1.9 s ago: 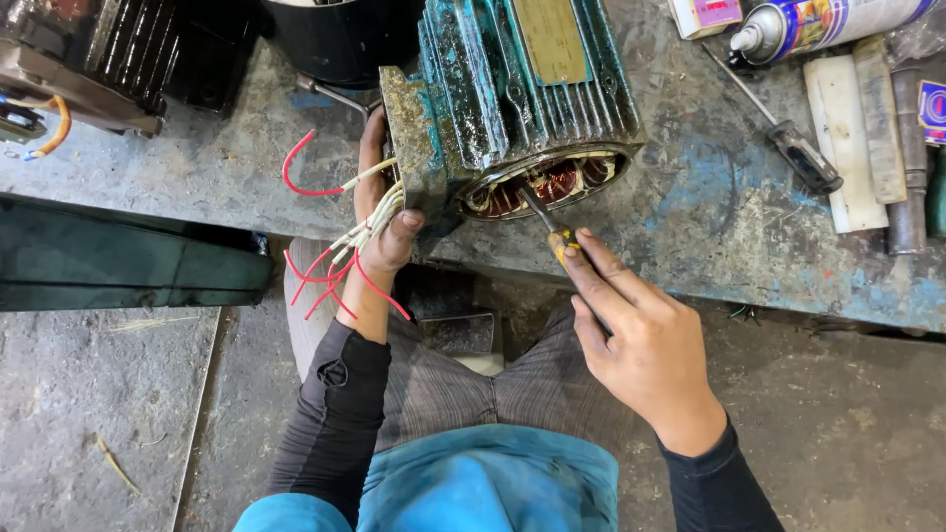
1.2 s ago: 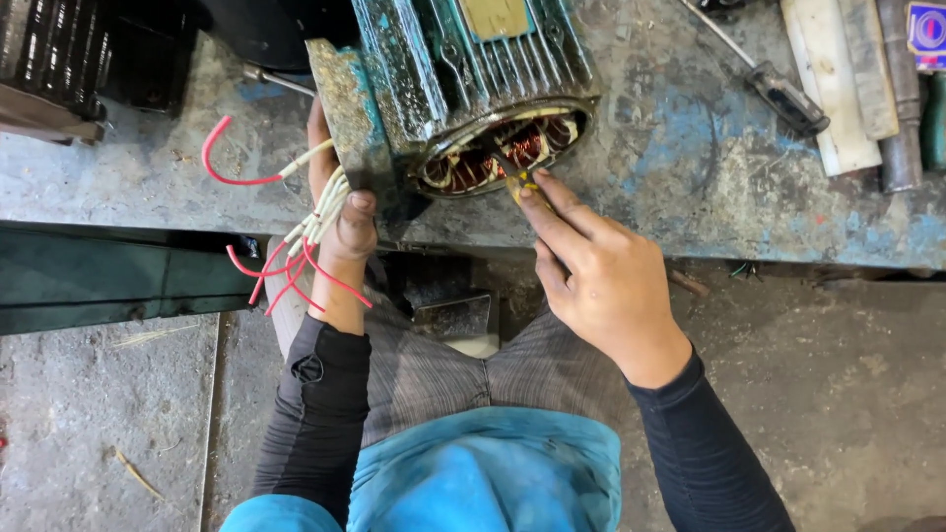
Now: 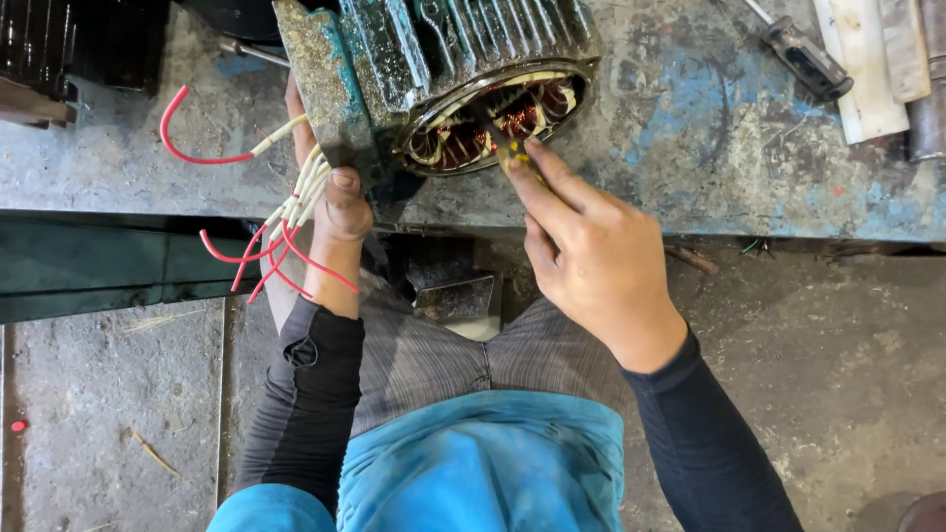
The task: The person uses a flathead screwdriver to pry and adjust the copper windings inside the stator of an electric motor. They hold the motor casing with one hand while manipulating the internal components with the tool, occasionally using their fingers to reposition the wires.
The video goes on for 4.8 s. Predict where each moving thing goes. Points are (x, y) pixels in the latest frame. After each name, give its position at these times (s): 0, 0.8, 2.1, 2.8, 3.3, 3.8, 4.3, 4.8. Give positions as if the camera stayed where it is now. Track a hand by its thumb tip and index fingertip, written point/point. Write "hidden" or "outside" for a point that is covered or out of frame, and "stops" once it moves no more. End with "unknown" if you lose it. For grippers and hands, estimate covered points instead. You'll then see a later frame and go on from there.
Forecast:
teal electric motor stator: (446, 66) (441, 73) (409, 82) (413, 99) (421, 88) (423, 90) (437, 84) (442, 75)
yellow and gray flat-blade screwdriver: (513, 151) (512, 140) hidden hidden hidden hidden (507, 126) (508, 148)
left hand: (342, 181)/(290, 77) (340, 177)/(290, 76) (321, 165)/(325, 134) (327, 167)/(286, 106) (331, 171)/(280, 89) (302, 139)/(294, 119) (341, 178)/(290, 91) (341, 182)/(292, 75)
right hand: (541, 212)/(507, 169) (531, 196)/(497, 153) (504, 169)/(482, 129) (502, 160)/(476, 120) (502, 155)/(480, 114) (507, 159)/(481, 121) (512, 171)/(482, 131) (522, 203)/(490, 163)

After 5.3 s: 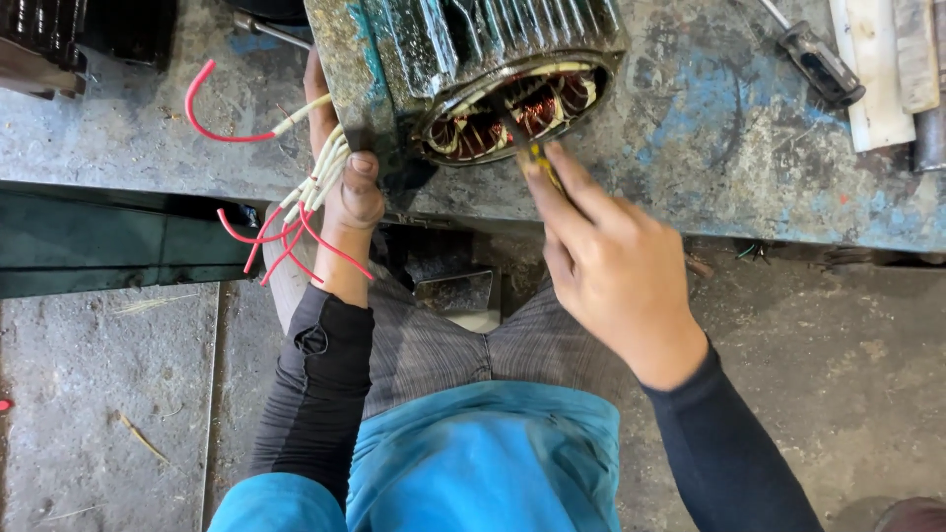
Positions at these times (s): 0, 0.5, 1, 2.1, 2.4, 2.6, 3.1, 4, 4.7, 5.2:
teal electric motor stator: (467, 62) (474, 54) (475, 47) (428, 78) (434, 65) (440, 65) (462, 57) (473, 50) stops
yellow and gray flat-blade screwdriver: (540, 157) (543, 177) (534, 163) (518, 111) (513, 114) (512, 96) (511, 96) (536, 163) stops
left hand: (362, 162)/(317, 50) (365, 165)/(319, 48) (364, 167)/(319, 47) (338, 150)/(301, 104) (330, 151)/(295, 91) (332, 155)/(296, 92) (353, 164)/(306, 64) (363, 168)/(321, 52) stops
right hand: (555, 216)/(524, 173) (569, 238)/(534, 192) (558, 231)/(527, 186) (528, 162)/(502, 117) (526, 165)/(500, 116) (519, 152)/(498, 114) (521, 159)/(500, 117) (557, 230)/(526, 179) (563, 229)/(533, 176) (559, 226)/(535, 173)

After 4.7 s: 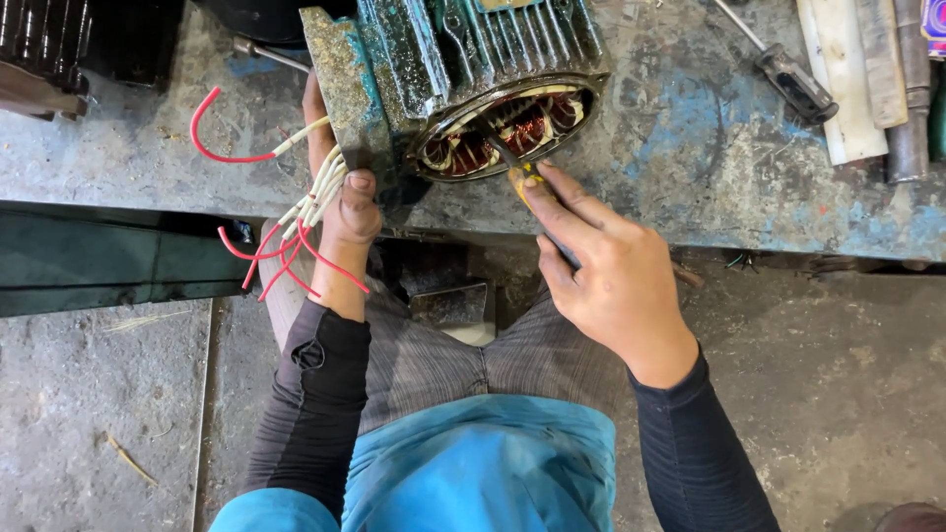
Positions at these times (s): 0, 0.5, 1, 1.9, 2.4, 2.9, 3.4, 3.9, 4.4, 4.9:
teal electric motor stator: (461, 74) (465, 72) (467, 68) (469, 66) (469, 65) (471, 65) (468, 70) (464, 72) (457, 82) (427, 83)
yellow and gray flat-blade screwdriver: (526, 177) (526, 180) (535, 196) (525, 192) (526, 193) (531, 201) (525, 177) (520, 176) (525, 184) (522, 159)
left hand: (360, 179)/(317, 70) (359, 182)/(318, 68) (360, 183)/(318, 68) (360, 185)/(317, 68) (360, 184)/(319, 65) (361, 184)/(319, 67) (362, 183)/(318, 67) (361, 182)/(319, 68) (356, 180)/(310, 76) (327, 165)/(306, 129)
right hand: (553, 239)/(523, 188) (549, 237)/(524, 186) (553, 246)/(530, 197) (547, 250)/(522, 201) (546, 247)/(524, 197) (553, 255)/(528, 203) (547, 240)/(524, 192) (545, 238)/(519, 189) (543, 240)/(519, 195) (541, 218)/(509, 170)

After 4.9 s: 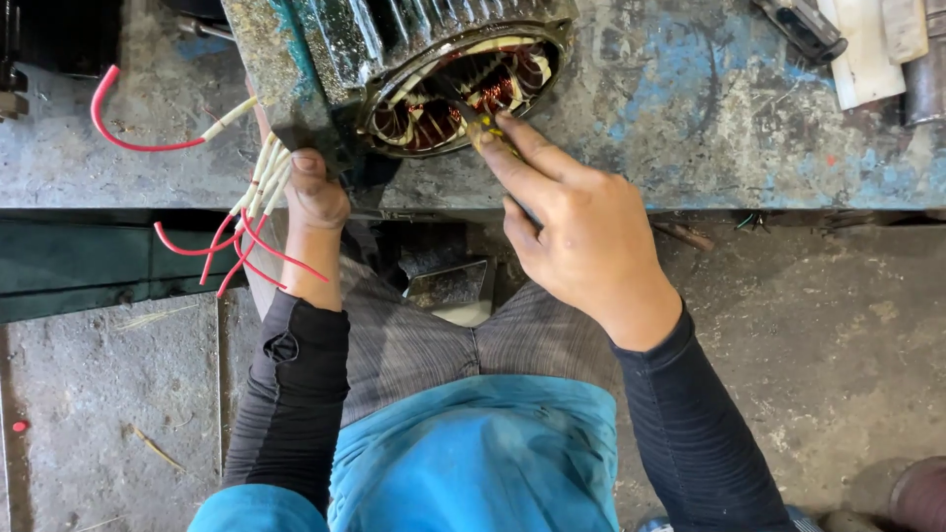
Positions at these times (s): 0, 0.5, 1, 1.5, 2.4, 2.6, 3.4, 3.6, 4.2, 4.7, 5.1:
teal electric motor stator: (402, 56) (397, 60) (406, 61) (380, 68) (376, 72) (387, 69) (397, 60) stops
yellow and gray flat-blade screwdriver: (488, 130) (481, 120) (474, 114) (480, 124) (486, 135) (488, 138) (477, 117) (496, 145) stops
left hand: (305, 151)/(280, 115) (315, 164)/(315, 160) (304, 157)/(275, 123) (320, 159)/(311, 161) (289, 154)/(288, 126) (295, 162)/(316, 138) (313, 161)/(317, 156) (307, 162)/(313, 158) (303, 172)/(311, 178) (301, 171)/(314, 165) (303, 168)/(299, 164)
right hand: (514, 193)/(475, 144) (511, 188)/(473, 134) (501, 177)/(470, 128) (489, 145)/(455, 93) (475, 135)/(457, 111) (511, 194)/(469, 148) (495, 153)/(460, 101) (528, 193)/(486, 144) (521, 206)/(477, 154) (517, 195)/(478, 156) (520, 208)/(477, 166)

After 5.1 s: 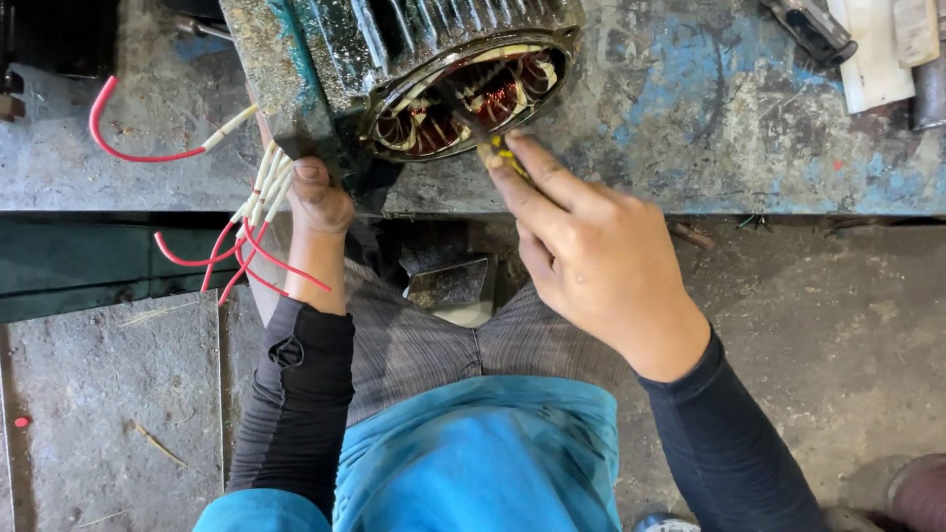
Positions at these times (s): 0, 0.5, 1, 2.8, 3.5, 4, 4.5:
teal electric motor stator: (402, 59) (376, 56) (407, 56) hidden hidden (808, 35) outside
yellow and gray flat-blade screwdriver: (503, 151) (494, 137) (486, 124) (716, 298) (773, 327) (867, 246) (897, 137)
left hand: (303, 167)/(299, 163) (285, 162)/(285, 148) (304, 165)/(283, 106) unknown
right hand: (526, 210)/(482, 167) (495, 157)/(461, 113) (509, 185)/(470, 135) (691, 321)/(735, 273) (736, 341)/(796, 307) (833, 282)/(892, 245) (854, 150)/(934, 103)

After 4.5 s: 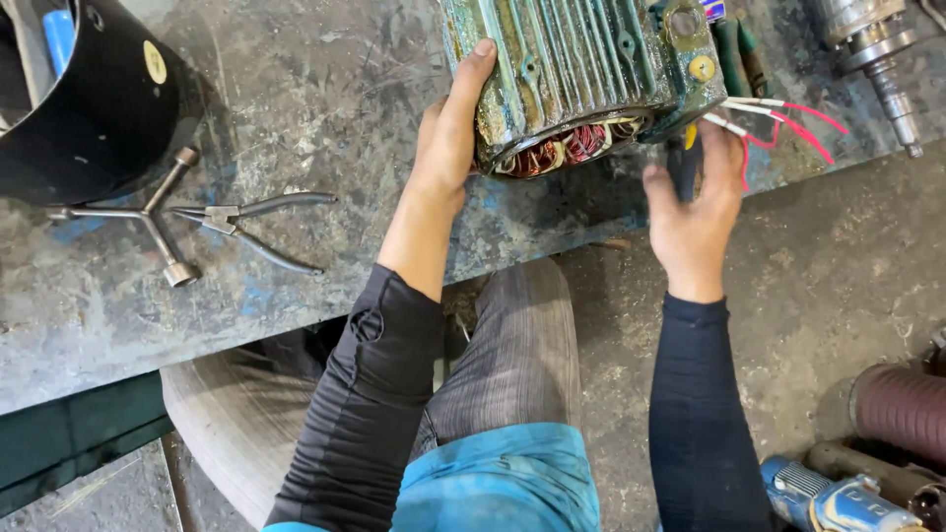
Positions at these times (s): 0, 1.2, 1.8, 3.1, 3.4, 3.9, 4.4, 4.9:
teal electric motor stator: (573, 74) (421, 159) (433, 182) (440, 181) (433, 176) (433, 188) (403, 177) (406, 179)
yellow and gray flat-blade screwdriver: (686, 148) (682, 152) (682, 152) (702, 146) (713, 204) (547, 167) (507, 181) (513, 184)
gray-handled circlip pliers: (244, 225) (244, 225) (244, 225) (244, 225) (244, 225) (244, 225) (244, 225) (280, 236)
left hand: (487, 57)/(477, 57) (301, 162)/(272, 172) (333, 208)/(298, 183) (312, 203)/(284, 161) (307, 186)/(292, 139) (284, 170)/(267, 126) unknown
right hand: (661, 165)/(700, 117) (534, 150)/(525, 171) (536, 169)/(536, 180) (687, 185)/(721, 134) (660, 228)/(681, 208) (518, 181)/(533, 152) (476, 205)/(508, 146) (478, 194)/(506, 130)

